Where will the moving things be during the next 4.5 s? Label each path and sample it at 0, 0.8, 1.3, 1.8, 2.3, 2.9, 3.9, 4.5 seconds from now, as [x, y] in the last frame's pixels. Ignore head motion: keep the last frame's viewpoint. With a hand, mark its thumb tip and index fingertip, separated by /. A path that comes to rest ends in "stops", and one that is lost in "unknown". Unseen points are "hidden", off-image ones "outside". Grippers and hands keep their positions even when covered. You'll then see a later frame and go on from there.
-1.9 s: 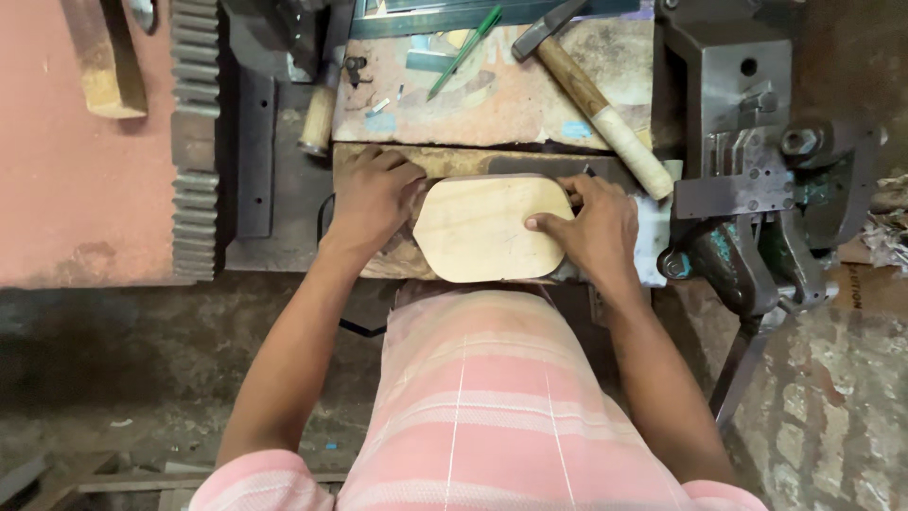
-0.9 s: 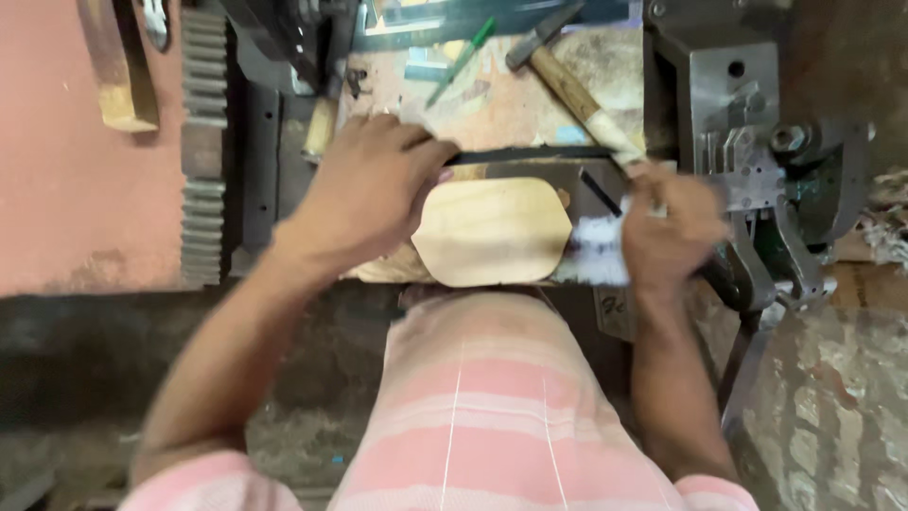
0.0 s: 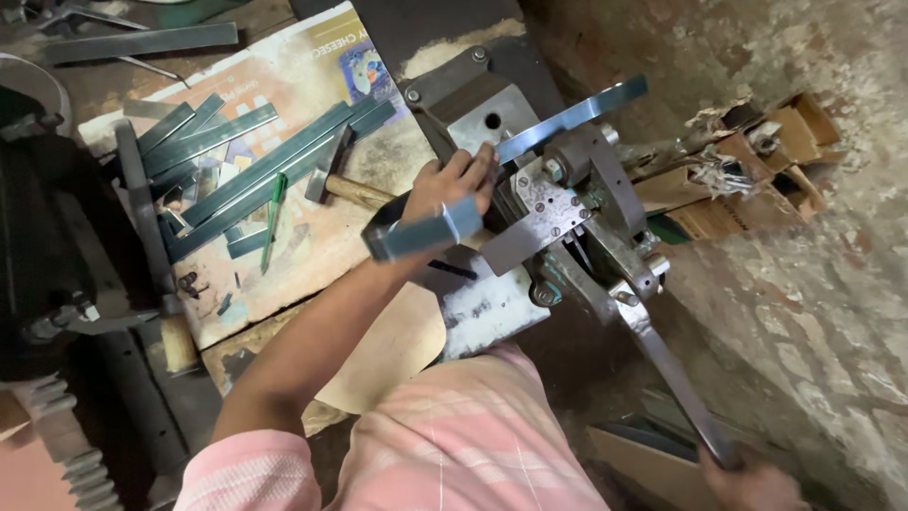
long metal bender lever: [678, 380] [706, 418] [679, 396] [677, 395] [678, 391] [675, 392] [672, 386] [669, 387]
left hand: [472, 190]/[485, 159] [482, 177]/[495, 155] [472, 169]/[495, 147] [481, 169]/[500, 146] [470, 183]/[489, 154] [474, 178]/[493, 151] [471, 178]/[481, 162] [479, 177]/[488, 161]
right hand: [700, 430]/[741, 442] [708, 437]/[739, 444] [686, 437]/[709, 443] [676, 414]/[705, 422] [697, 435]/[729, 452] [690, 432]/[720, 445] [692, 423]/[723, 433] [683, 419]/[711, 429]

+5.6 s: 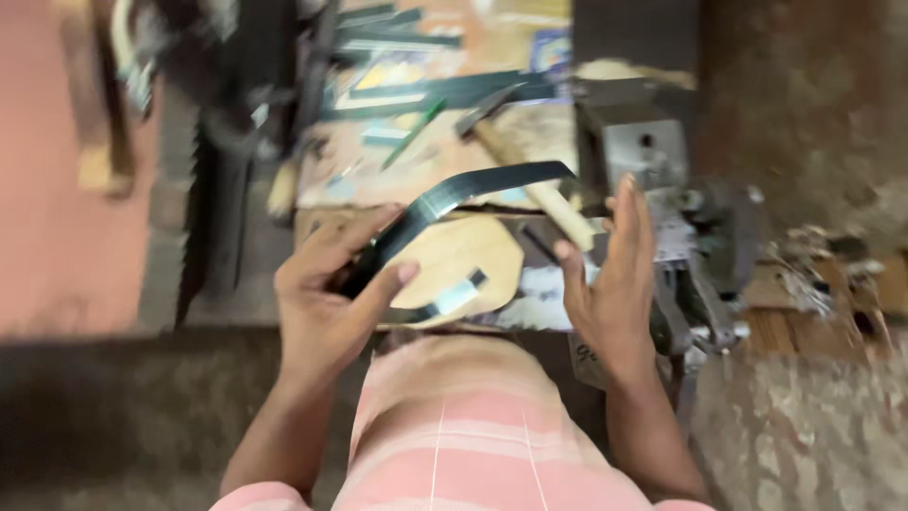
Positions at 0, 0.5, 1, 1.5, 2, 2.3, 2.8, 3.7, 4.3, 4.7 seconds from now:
bent dark steel strip: [397, 234] [387, 253] [391, 248] [390, 249] [390, 248] [439, 238] [616, 176] [592, 165] [594, 143] [600, 137]
long metal bender lever: [685, 397] [685, 397] [685, 397] [685, 397] [685, 397] [685, 397] [651, 436] [664, 491] [668, 484] [653, 461]
left hand: [411, 264]/[394, 213] [375, 274]/[373, 255] [422, 287]/[398, 241] [424, 284]/[399, 241] [420, 278]/[391, 231] [431, 260]/[452, 227] [630, 179]/[649, 170] [618, 176]/[633, 170] [603, 162]/[619, 165] [614, 153]/[623, 154]
right hand: [566, 248]/[622, 199] [512, 231]/[506, 214] [490, 277]/[508, 234] [493, 274]/[512, 229] [508, 222]/[512, 218] [615, 202]/[623, 203] [634, 449]/[656, 474] outside [672, 505]/outside [652, 503]/outside

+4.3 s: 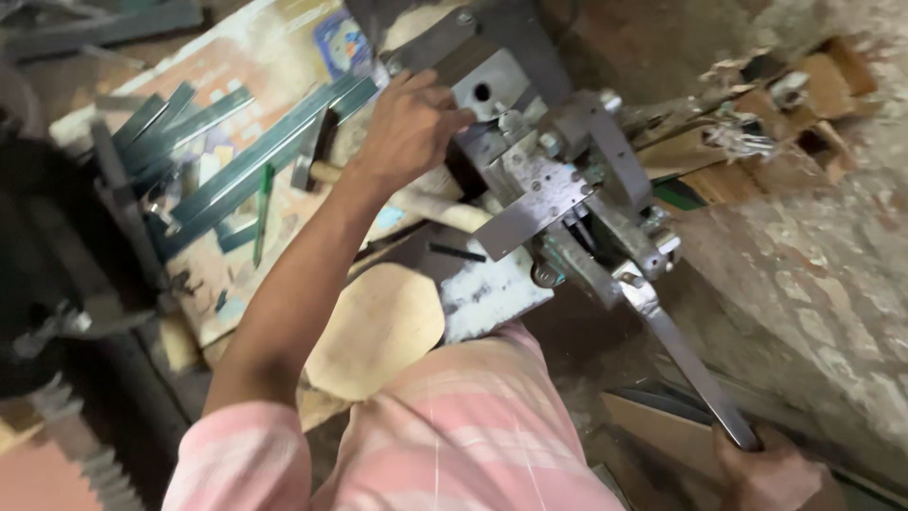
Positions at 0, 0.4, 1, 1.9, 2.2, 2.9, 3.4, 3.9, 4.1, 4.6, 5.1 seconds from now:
bent dark steel strip: [433, 114] [429, 109] [255, 348] [313, 321] [312, 321] [312, 323] [312, 322] [348, 375] [394, 251] [453, 125] [446, 124]
long metal bender lever: [695, 372] [674, 355] [659, 320] [659, 320] [659, 320] [659, 320] [659, 320] [659, 320] [659, 320] [712, 381] [688, 372]
left hand: [454, 128]/[471, 120] [454, 118]/[463, 112] [272, 378]/[253, 343] [358, 341]/[314, 307] [359, 343]/[316, 313] [358, 341]/[315, 312] [354, 340]/[309, 310] [350, 394]/[367, 352] [424, 261]/[425, 228] [474, 123]/[489, 112] [473, 128]/[491, 116]
right hand: [706, 391]/[737, 408] [689, 395]/[714, 410] [414, 285]/[406, 232] [409, 292]/[413, 248] [411, 293]/[413, 245] [403, 289]/[401, 243] [388, 246]/[385, 234] [558, 225]/[578, 203] [643, 315]/[697, 292] [765, 441]/[800, 446] [702, 401]/[737, 421]

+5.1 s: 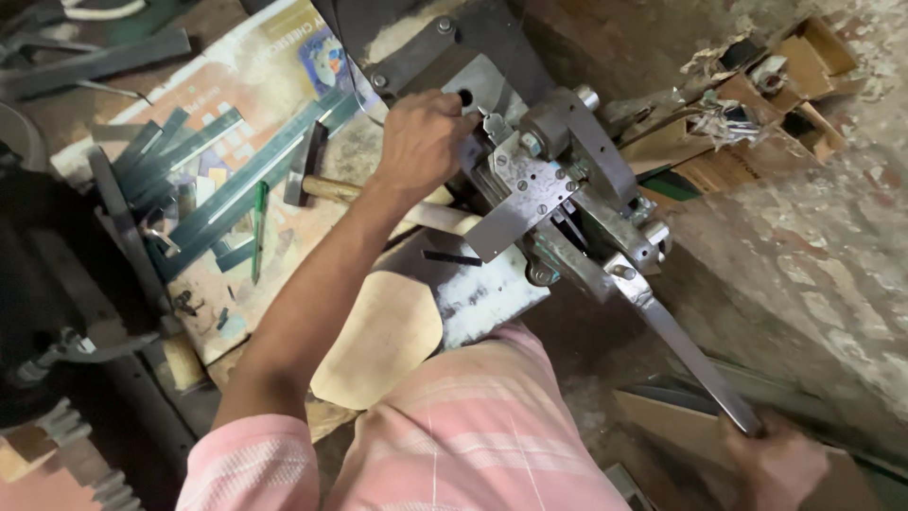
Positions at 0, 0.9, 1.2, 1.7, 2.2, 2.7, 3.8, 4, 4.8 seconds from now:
light wooden template block: [379, 339] [379, 339] [379, 339] [379, 339] [356, 314] [377, 322] [377, 332] [376, 330] [385, 322]
bent dark steel strip: [433, 131] [413, 119] [319, 307] [291, 318] [295, 284] [314, 320] [307, 340] [308, 339] [321, 347]
long metal bender lever: [695, 362] [682, 347] [647, 313] stops
left hand: [459, 133]/[476, 120] [445, 129]/[456, 119] [327, 327]/[303, 294] [287, 343]/[256, 320] [295, 324]/[273, 283] [352, 342]/[311, 316] [346, 349]/[308, 336] [350, 351]/[311, 341] [346, 392]/[320, 361]
right hand: [711, 391]/[749, 408] [689, 387]/[724, 407] [615, 284]/[642, 260] [384, 241]/[372, 226] [382, 232]/[373, 218] [402, 293]/[395, 247] [407, 312]/[393, 246] [400, 309]/[377, 259] [403, 303]/[380, 250]

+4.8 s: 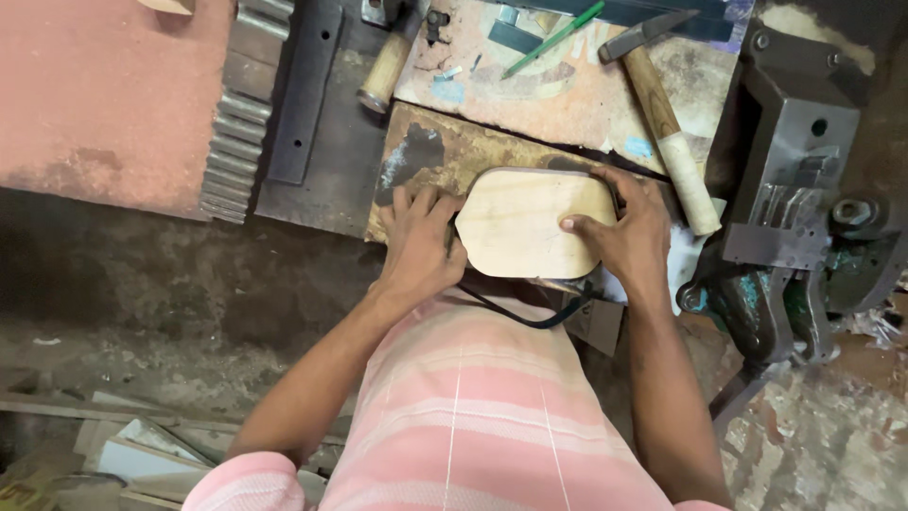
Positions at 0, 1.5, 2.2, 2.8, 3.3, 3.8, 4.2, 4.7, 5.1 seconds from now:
light wooden template block: [535, 224] [528, 213] [661, 202] [570, 240] [571, 253] [542, 243] [545, 257] [519, 223] [535, 232]
bent dark steel strip: [468, 190] [415, 141] [501, 160] [538, 195] [559, 196] [520, 161] [532, 185] [677, 111] [825, 180]
long metal bender lever: [735, 397] [735, 397] [735, 397] [735, 397] [735, 397] [735, 397] [735, 397] [735, 397] [680, 422]
left hand: [456, 245]/[463, 202] [376, 203]/[419, 187] [483, 167]/[522, 143] [525, 227]/[545, 177] [539, 246]/[550, 204] [507, 191]/[523, 171] [516, 214]/[533, 185] [658, 135]/[690, 105] [798, 183]/[829, 172]
right hand: [567, 225]/[599, 169] [590, 187]/[623, 155] [616, 273]/[730, 159] [512, 320]/[665, 195] [524, 327]/[668, 207] [545, 238]/[619, 177] [560, 249]/[629, 201] [548, 188]/[569, 167] [661, 393]/[689, 409]

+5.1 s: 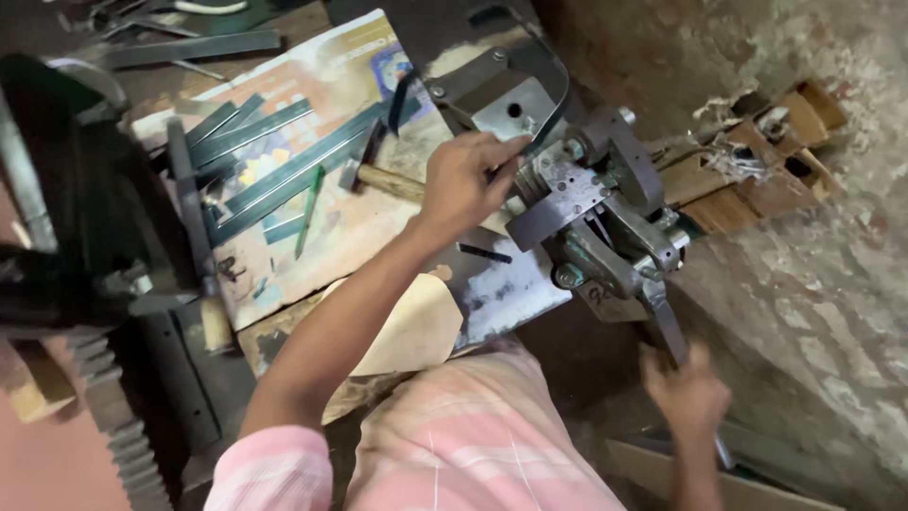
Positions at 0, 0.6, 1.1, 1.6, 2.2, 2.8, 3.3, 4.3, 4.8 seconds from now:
light wooden template block: [402, 325] [402, 325] [402, 325] [402, 325] [381, 315] [375, 301] [377, 335] [424, 320] [399, 322]
bent dark steel strip: [528, 148] [528, 136] [522, 143] [527, 133] [263, 281] [337, 344] [318, 329] [321, 326] [434, 182]
long metal bender lever: [684, 362] [719, 400] [685, 376] [687, 360] [646, 360] stops
left hand: [516, 163]/[524, 141] [512, 146]/[524, 136] [516, 147]/[521, 142] [525, 135]/[531, 125] [266, 297]/[262, 259] [303, 302]/[316, 286] [313, 321]/[311, 279] [327, 355]/[331, 327] [425, 209]/[422, 178]
right hand: [650, 347]/[685, 342] [767, 450]/[783, 444] [698, 414]/[726, 431] [694, 402]/[720, 415] [399, 364]/[363, 274] [374, 369]/[382, 240] [390, 411]/[372, 284] [451, 284]/[452, 239] [457, 304]/[449, 272]

